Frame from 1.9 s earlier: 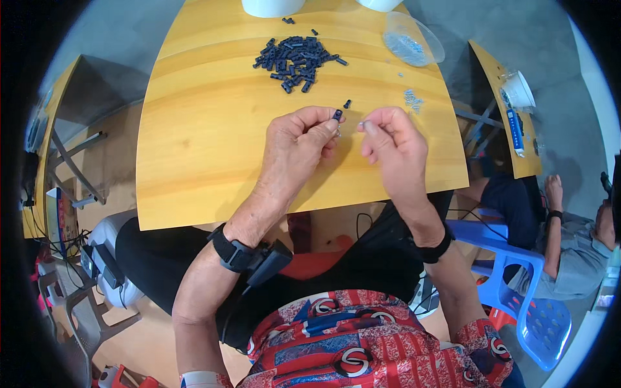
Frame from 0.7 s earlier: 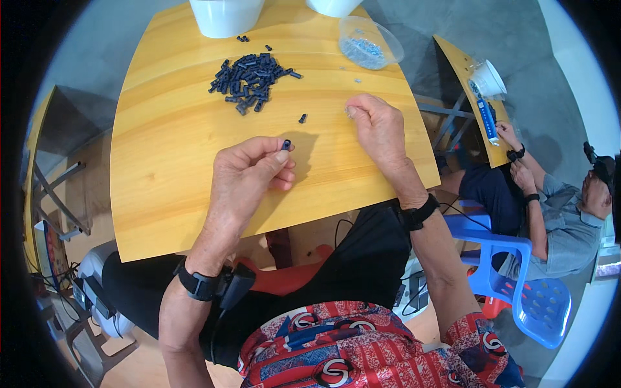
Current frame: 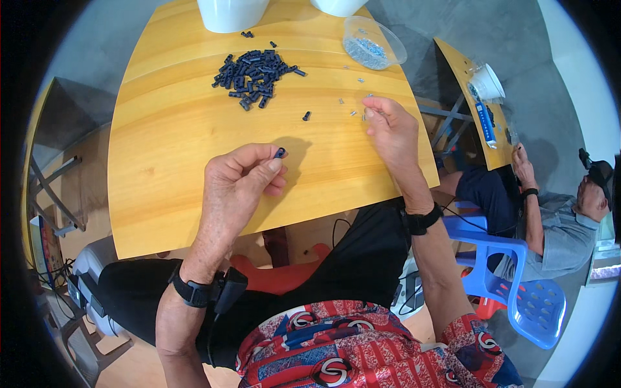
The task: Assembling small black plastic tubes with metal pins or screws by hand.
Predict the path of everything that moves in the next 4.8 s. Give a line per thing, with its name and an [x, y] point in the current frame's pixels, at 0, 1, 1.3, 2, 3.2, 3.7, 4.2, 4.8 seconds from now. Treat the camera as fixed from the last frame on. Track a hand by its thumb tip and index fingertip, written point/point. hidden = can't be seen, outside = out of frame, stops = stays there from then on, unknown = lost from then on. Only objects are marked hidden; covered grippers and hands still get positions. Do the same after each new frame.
black plastic tube: [279, 153] [280, 156] [280, 157] [285, 163] stops
left hand: [275, 163]/[280, 156] [279, 170]/[286, 163] [276, 165]/[281, 158] [280, 169]/[285, 163] [282, 168]/[291, 168] [279, 165]/[288, 164] [280, 166]/[288, 168] [280, 169]/[288, 170]
right hand: [368, 114]/[366, 106] [298, 169]/[289, 160] [375, 110]/[375, 102] [350, 120]/[352, 118] [297, 162]/[300, 158] [303, 166]/[298, 157] [308, 170]/[299, 161] [320, 133]/[317, 123]

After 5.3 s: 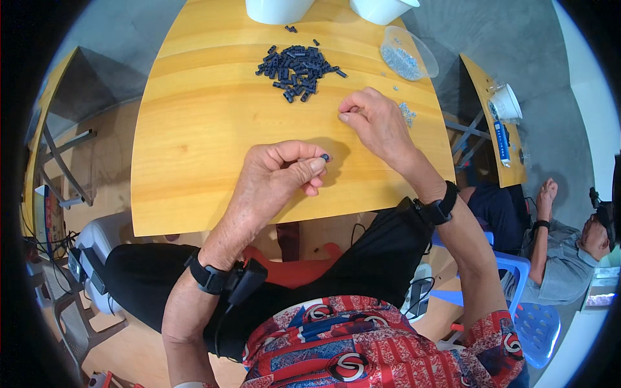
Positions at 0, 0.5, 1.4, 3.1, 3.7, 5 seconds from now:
black plastic tube: [324, 158] [322, 157] [320, 159] hidden [303, 153] [306, 153]
small black plastic plunger: [341, 113] [334, 85] stops
small black plastic plunger: hidden hidden hidden [321, 93] [330, 120] [313, 147]
right hand: [345, 119]/[347, 112] [345, 114]/[346, 104] [390, 104]/[390, 103] [331, 96]/[331, 95] [337, 125]/[336, 124] [327, 147]/[317, 144]

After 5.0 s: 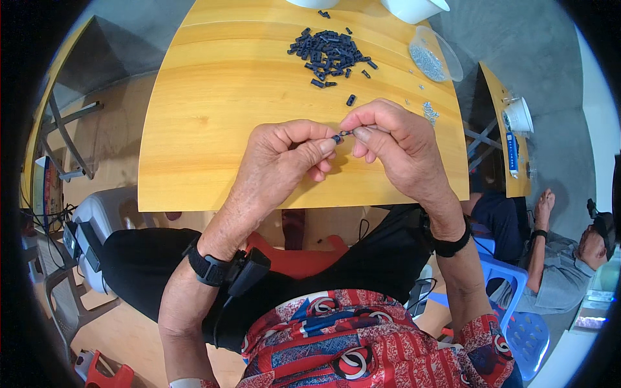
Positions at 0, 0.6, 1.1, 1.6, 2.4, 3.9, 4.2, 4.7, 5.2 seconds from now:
black plastic tube: [337, 139] [337, 140] [335, 141] [337, 138] [335, 129] hidden hidden hidden [490, 168]
small black plastic plunger: [346, 133] [344, 137] [341, 138] [342, 133] [338, 123] hidden hidden hidden hidden
left hand: [329, 144]/[336, 143] [331, 146]/[338, 143] [329, 147]/[335, 145] [328, 142]/[336, 145] [327, 132]/[334, 134] [323, 150]/[330, 161] [320, 158]/[328, 166] [323, 153]/[329, 160] [327, 153]/[327, 153]
right hand: [360, 135]/[351, 130] [358, 137]/[348, 134] [350, 141]/[338, 134] [351, 131]/[344, 128] [339, 128]/[337, 124] [335, 163]/[347, 157] [329, 174]/[349, 172] [333, 172]/[352, 174] [482, 176]/[489, 159]

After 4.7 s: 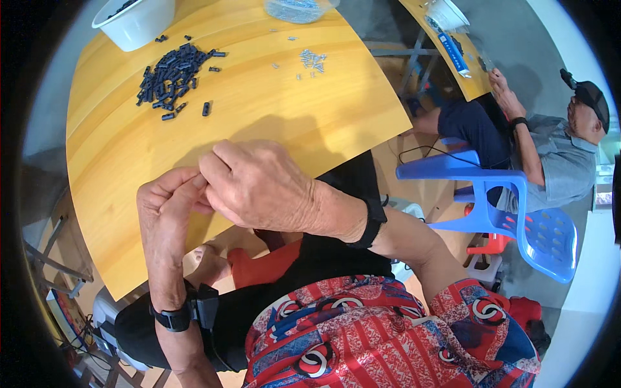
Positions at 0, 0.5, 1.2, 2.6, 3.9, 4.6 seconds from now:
black plastic tube: [206, 109] [206, 109] [206, 109] [206, 109] [189, 164] [198, 171]
left hand: [197, 180]/[210, 181] [198, 181]/[206, 175] [213, 181]/[219, 175] [218, 175]/[223, 170] [190, 170]/[193, 157] [194, 175]/[200, 167]
right hand: [216, 192]/[230, 185] [402, 98]/[401, 74] [407, 88]/[405, 80] [229, 88]/[221, 83] [201, 163]/[185, 154] [208, 182]/[199, 162]

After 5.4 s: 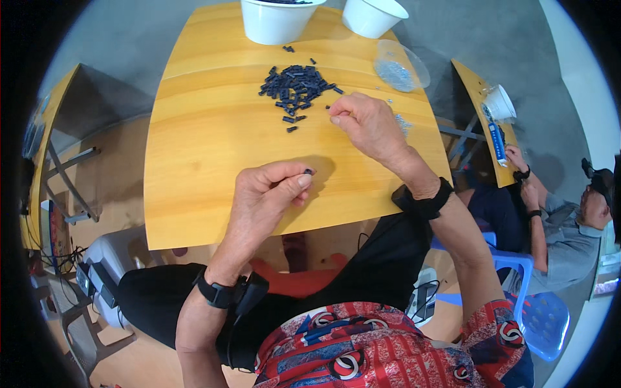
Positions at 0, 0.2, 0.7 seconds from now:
right hand: [339, 118]/[341, 115] [387, 109]/[386, 110] [376, 119]/[380, 118]

